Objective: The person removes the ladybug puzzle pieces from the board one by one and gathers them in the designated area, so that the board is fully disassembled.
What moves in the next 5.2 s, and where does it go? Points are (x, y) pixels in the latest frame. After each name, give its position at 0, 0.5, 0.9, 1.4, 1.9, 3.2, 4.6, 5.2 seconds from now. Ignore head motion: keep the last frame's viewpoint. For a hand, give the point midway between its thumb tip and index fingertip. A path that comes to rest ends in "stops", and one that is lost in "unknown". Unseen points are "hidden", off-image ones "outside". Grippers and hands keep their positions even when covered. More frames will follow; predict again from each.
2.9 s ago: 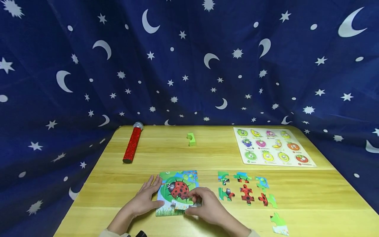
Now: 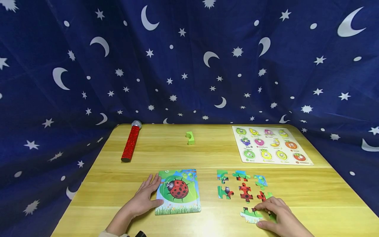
right hand: (261, 220) (262, 206) (207, 204) (174, 208) (173, 207) (172, 209) (169, 209) (175, 214)

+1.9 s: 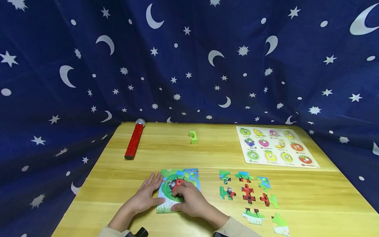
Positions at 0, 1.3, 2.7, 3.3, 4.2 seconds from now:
puzzle corner piece with grass and green leaf: (165, 206) (165, 207) (166, 206) (172, 209) (229, 203)
right hand: (174, 207) (174, 208) (171, 208) (177, 214) (232, 211)

